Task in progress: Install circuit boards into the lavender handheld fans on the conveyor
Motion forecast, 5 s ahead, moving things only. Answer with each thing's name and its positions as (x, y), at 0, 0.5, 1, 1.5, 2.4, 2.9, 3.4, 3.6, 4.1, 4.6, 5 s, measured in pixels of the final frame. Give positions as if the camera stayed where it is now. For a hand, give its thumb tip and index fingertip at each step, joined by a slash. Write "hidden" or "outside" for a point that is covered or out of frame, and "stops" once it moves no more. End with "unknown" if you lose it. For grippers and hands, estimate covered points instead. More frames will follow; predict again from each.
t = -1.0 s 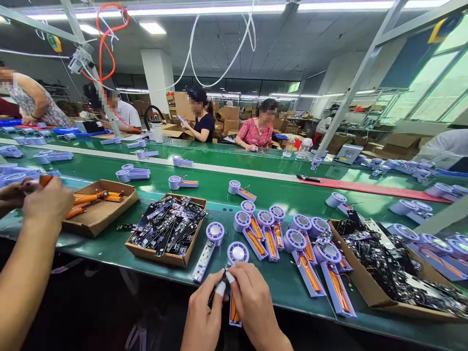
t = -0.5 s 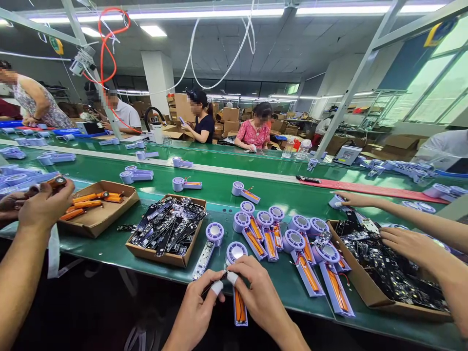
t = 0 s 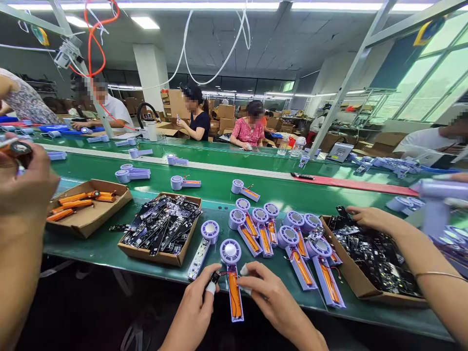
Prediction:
black circuit board: (213, 281) (213, 278) (212, 281) (214, 286) (213, 285) (214, 280) (213, 285) (213, 288) (250, 307) (258, 306) (258, 308)
left hand: (211, 286)/(220, 266) (209, 290)/(229, 272) (216, 282)/(220, 270) (219, 287)/(224, 271) (219, 281)/(224, 268) (221, 278)/(227, 267) (219, 279)/(225, 269) (225, 286)/(230, 272) (230, 278)/(232, 275) (232, 276)/(233, 271) (238, 284)/(233, 265)
right hand: (255, 288)/(236, 285) (232, 268)/(228, 269) (236, 274)/(222, 271) (234, 273)/(220, 267) (231, 269)/(224, 269) (230, 267)/(223, 261) (236, 263)/(226, 262) (233, 270)/(227, 271) (234, 273)/(233, 280) (244, 286)/(245, 276) (251, 275)/(253, 273)

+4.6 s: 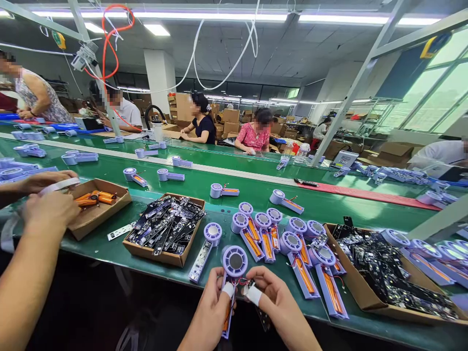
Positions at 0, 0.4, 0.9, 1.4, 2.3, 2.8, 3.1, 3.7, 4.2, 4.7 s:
lavender handheld fan: (231, 285) (231, 282) (228, 273) (229, 276) (237, 281) (228, 280) (231, 281) (227, 279) (230, 270) (232, 275)
black circuit board: (260, 310) (259, 312) (257, 292) (235, 317) (259, 316) (244, 307) (252, 300) (245, 300) (240, 295) (240, 295)
left hand: (234, 279)/(234, 274) (239, 287)/(235, 268) (229, 277)/(226, 261) (232, 280)/(230, 270) (244, 286)/(241, 267) (226, 280)/(223, 267) (232, 278)/(230, 265) (231, 270)/(230, 259) (231, 274)/(225, 261) (229, 269)/(229, 262)
right hand: (246, 289)/(246, 279) (253, 279)/(255, 277) (252, 287)/(247, 274) (237, 325)/(231, 335) (256, 284)/(254, 314) (236, 310)/(239, 291) (248, 301)/(245, 278) (248, 310)/(246, 282) (241, 300)/(240, 274) (243, 314)/(244, 277)

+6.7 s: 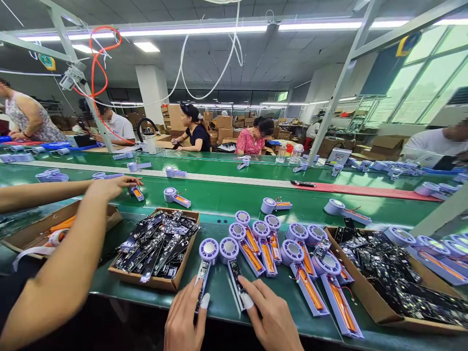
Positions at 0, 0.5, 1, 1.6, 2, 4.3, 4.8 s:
lavender handheld fan: (233, 268) (232, 267) (232, 266) (234, 267) (232, 265) (265, 195) (282, 203)
lavender handheld fan: (204, 270) (205, 266) (205, 268) (206, 270) (205, 269) (252, 196) (272, 204)
left hand: (202, 302)/(203, 281) (203, 300)/(204, 279) (207, 301)/(202, 276) (208, 297)/(208, 274) (204, 294)/(207, 272) (229, 270)/(228, 254) (235, 268)/(230, 257)
right hand: (255, 301)/(238, 278) (253, 300)/(237, 279) (242, 298)/(235, 268) (243, 298)/(233, 271) (238, 297)/(232, 270) (252, 201)/(255, 201) (233, 208)/(233, 204)

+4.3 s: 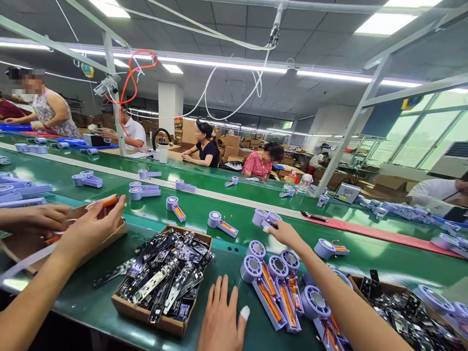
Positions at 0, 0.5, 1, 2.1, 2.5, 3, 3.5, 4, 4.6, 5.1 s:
lavender handheld fan: (276, 223) (293, 234) stops
lavender handheld fan: (263, 222) (283, 234) stops
lavender handheld fan: (222, 224) (222, 224) (185, 218) (227, 288) outside outside outside outside outside outside
black circuit board: hidden hidden hidden hidden hidden (193, 224) (206, 279) (223, 350) (216, 337) (215, 338)
left hand: (240, 310)/(238, 288) (245, 307)/(239, 293) (116, 234)/(119, 226) (194, 341)/(204, 315) (216, 250)/(211, 241) (199, 212)/(190, 212) unknown
right hand: (267, 229)/(270, 230) (245, 233)/(244, 229) (200, 222)/(203, 219) unknown

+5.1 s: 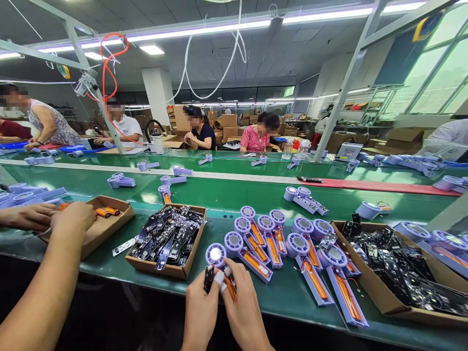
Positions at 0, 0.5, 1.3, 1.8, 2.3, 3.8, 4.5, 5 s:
lavender handheld fan: (223, 275) (224, 277) (224, 278) (224, 279) (221, 281) (218, 285) (218, 283) (217, 289)
black circuit board: (208, 279) (198, 277) (209, 286) (210, 285) (210, 285) (204, 291) (206, 287) (202, 293)
left hand: (224, 273)/(224, 273) (217, 272)/(212, 269) (215, 287)/(220, 291) (210, 290)/(220, 288) (206, 293)/(215, 299) (207, 293)/(214, 298) (208, 292)/(211, 307) (208, 291)/(215, 301)
right hand: (228, 283)/(222, 262) (227, 279)/(215, 278) (226, 280)/(218, 282) (226, 281)/(218, 283) (224, 282)/(216, 284) (218, 284)/(211, 287) (220, 282)/(212, 281) (235, 294)/(225, 290)

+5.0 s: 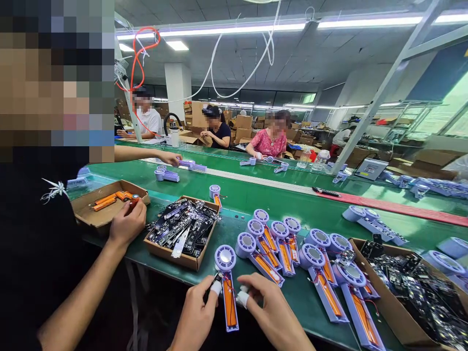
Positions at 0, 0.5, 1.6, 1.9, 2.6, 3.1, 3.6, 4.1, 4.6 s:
left hand: (220, 283)/(225, 294) (224, 276)/(234, 273) (220, 283)/(226, 272) (222, 281)/(230, 278) (220, 284)/(223, 271) (220, 289)/(225, 276) (219, 284)/(225, 274) (216, 286)/(221, 274) (213, 292)/(222, 267)
right hand: (247, 291)/(238, 285) (248, 287)/(239, 285) (236, 278)/(228, 278) (235, 281)/(226, 282) (238, 277)/(229, 278) (237, 280)/(230, 284) (233, 275)/(223, 272) (239, 278)/(225, 270) (230, 279)/(223, 280)

